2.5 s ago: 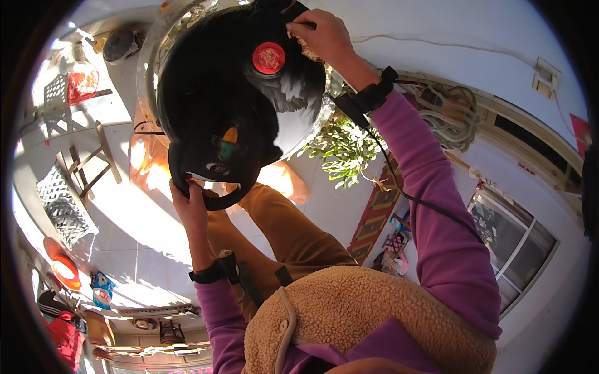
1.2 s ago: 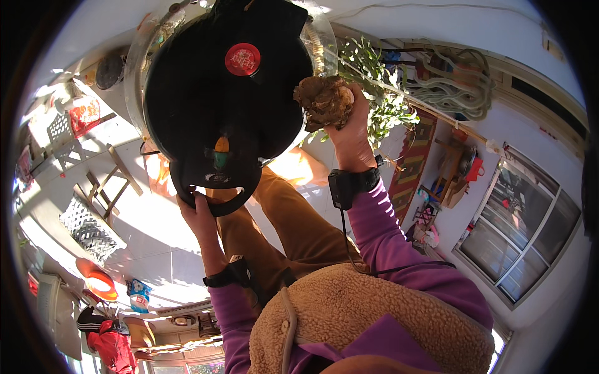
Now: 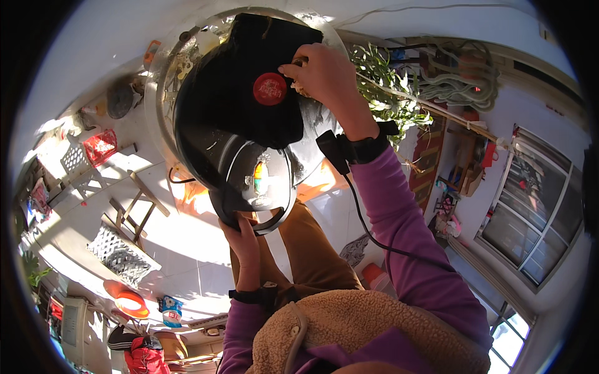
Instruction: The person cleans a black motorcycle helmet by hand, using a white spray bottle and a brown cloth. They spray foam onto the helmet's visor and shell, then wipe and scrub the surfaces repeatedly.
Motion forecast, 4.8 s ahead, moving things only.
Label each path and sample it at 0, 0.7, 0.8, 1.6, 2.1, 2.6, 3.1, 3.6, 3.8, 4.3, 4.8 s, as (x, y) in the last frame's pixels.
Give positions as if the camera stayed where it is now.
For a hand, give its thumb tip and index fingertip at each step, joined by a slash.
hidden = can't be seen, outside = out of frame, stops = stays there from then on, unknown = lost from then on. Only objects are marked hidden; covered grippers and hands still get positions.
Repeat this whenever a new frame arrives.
brown cloth: (299, 86) (303, 74) (312, 73) (292, 66) (302, 65) (302, 63) (291, 54) (310, 49) (293, 40) (300, 43) (302, 29)
right hand: (280, 73)/(294, 68) (278, 68)/(288, 61) (284, 70)/(294, 62) (267, 67)/(276, 57) (277, 68)/(286, 58) (271, 65)/(283, 55) (271, 54)/(280, 47) (282, 45)/(295, 39) (271, 38)/(283, 31) (268, 41)/(280, 32) (276, 21)/(288, 18)

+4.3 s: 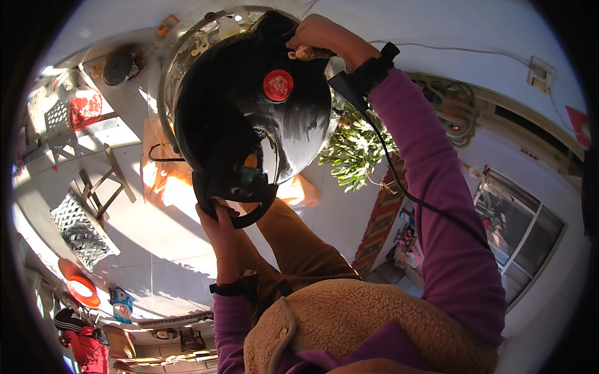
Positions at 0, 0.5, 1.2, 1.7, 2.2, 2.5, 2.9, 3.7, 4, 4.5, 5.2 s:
brown cloth: (310, 53) (316, 41) (335, 26) (343, 91) (309, 94) (309, 98) (267, 84) (303, 151) (236, 179) (133, 220) (105, 240)
left hand: (214, 200)/(212, 200) (215, 199)/(214, 200) (213, 199)/(211, 199) (210, 201)/(206, 199) (206, 202)/(200, 197) (208, 201)/(205, 198) (210, 199)/(207, 197) (219, 191)/(211, 188) (198, 219)/(185, 209) (129, 255)/(129, 243) (124, 251)/(103, 227)
right hand: (282, 44)/(294, 39) (297, 27)/(307, 28) (338, 5)/(329, 6) (338, 90)/(348, 76) (298, 85)/(304, 83) (257, 101)/(262, 97) (266, 81)/(270, 78) (319, 105)/(300, 123) (274, 145)/(226, 146) (137, 196)/(117, 202) (95, 235)/(90, 229)

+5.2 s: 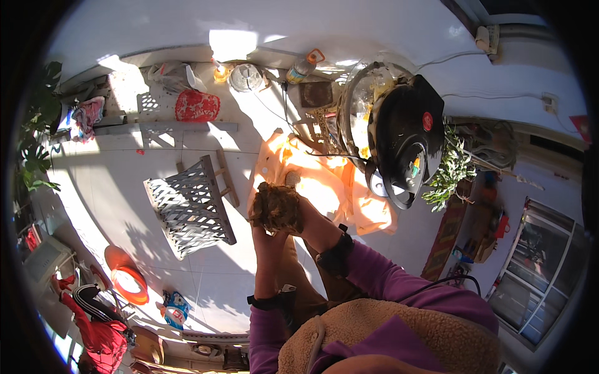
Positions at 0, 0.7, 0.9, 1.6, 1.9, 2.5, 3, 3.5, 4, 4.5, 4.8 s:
brown cloth: (277, 208) (311, 182) (310, 189) (320, 258) (316, 274) (350, 296) (338, 314) (314, 337) (249, 350) (198, 342) (176, 329)
left hand: (292, 224)/(264, 200) (329, 194)/(310, 170) (318, 200)/(302, 178) (326, 270)/(324, 248) (323, 283)/(319, 259) (354, 307)/(350, 290) (343, 323)/(339, 308) (324, 344)/(315, 330) (264, 354)/(250, 342) (211, 348)/(198, 331) (189, 335)/(177, 319)
right hand: (281, 196)/(266, 192) (339, 175)/(324, 194) (344, 202)/(334, 204) (333, 274)/(323, 271) (329, 290)/(321, 288) (394, 287)/(387, 284) (405, 285)/(401, 282) (409, 280)/(406, 285) (391, 275)/(385, 272) (370, 250)/(364, 244) (261, 137)/(256, 140)

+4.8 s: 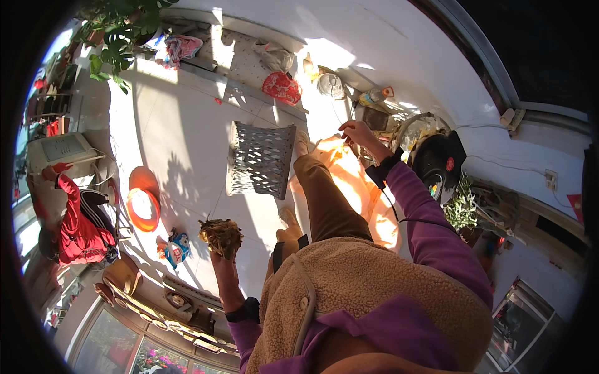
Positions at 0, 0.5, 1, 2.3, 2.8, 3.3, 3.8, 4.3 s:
brown cloth: (221, 236) (237, 199) (235, 194) (286, 130) (351, 186) (444, 241) (433, 219) (398, 209)
white spray bottle: (309, 68) (309, 68) (299, 64) (319, 161) (369, 216) (437, 264) (449, 248) (443, 224)
left hand: (232, 243)/(225, 229) (248, 199)/(237, 196) (247, 197)/(234, 193) (294, 139)/(297, 125) (356, 203)/(358, 192) (443, 253)/(442, 244) (433, 228)/(433, 215) (399, 220)/(399, 205)
right hand: (345, 130)/(339, 130) (295, 71)/(304, 70) (297, 73)/(303, 74) (307, 172)/(311, 162) (340, 235)/(352, 220) (408, 272)/(423, 252) (436, 246)/(442, 240) (430, 224)/(438, 217)

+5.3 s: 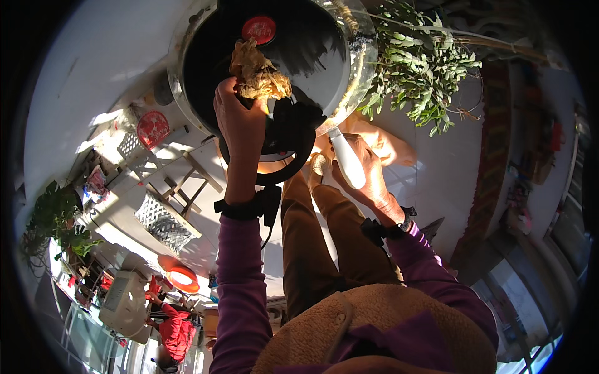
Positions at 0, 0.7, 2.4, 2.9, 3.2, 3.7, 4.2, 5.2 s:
brown cloth: (258, 75) (238, 119) (236, 156) (237, 156) (235, 156) stops
white spray bottle: (348, 159) (351, 130) (329, 81) (326, 84) (350, 83) (337, 110) (327, 111) (353, 93)
left hand: (258, 99)/(236, 80) (249, 141)/(224, 139) (252, 160)/(225, 168) (250, 160)/(229, 167) (250, 159)/(226, 167) stops
right hand: (336, 163)/(336, 139) (336, 139)/(341, 113) (316, 92)/(306, 66) (313, 96)/(302, 68) (336, 89)/(329, 63) (326, 116)/(317, 93) (314, 124)/(309, 95) (338, 100)/(335, 73)

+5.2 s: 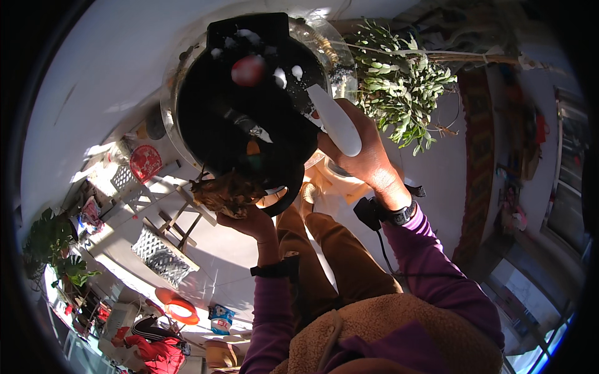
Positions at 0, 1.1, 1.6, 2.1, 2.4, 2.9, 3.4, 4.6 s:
brown cloth: (226, 193) (223, 195) (223, 195) (222, 194) (221, 194) (210, 194) (198, 193) (179, 217)
white spray bottle: (336, 128) (340, 164) (340, 160) (356, 174) (347, 189) (351, 203) (376, 187) (391, 153)
left hand: (242, 193)/(220, 204) (237, 193)/(216, 205) (238, 193)/(218, 204) (237, 194)/(218, 204) (237, 191)/(216, 203) (229, 189)/(200, 207) (219, 185)/(185, 207) (197, 228)/(183, 225)
right hand: (323, 136)/(319, 110) (330, 174)/(332, 152) (328, 173)/(330, 147) (340, 181)/(343, 152) (332, 195)/(343, 160) (342, 208)/(355, 188) (381, 181)/(391, 175) (385, 153)/(391, 155)

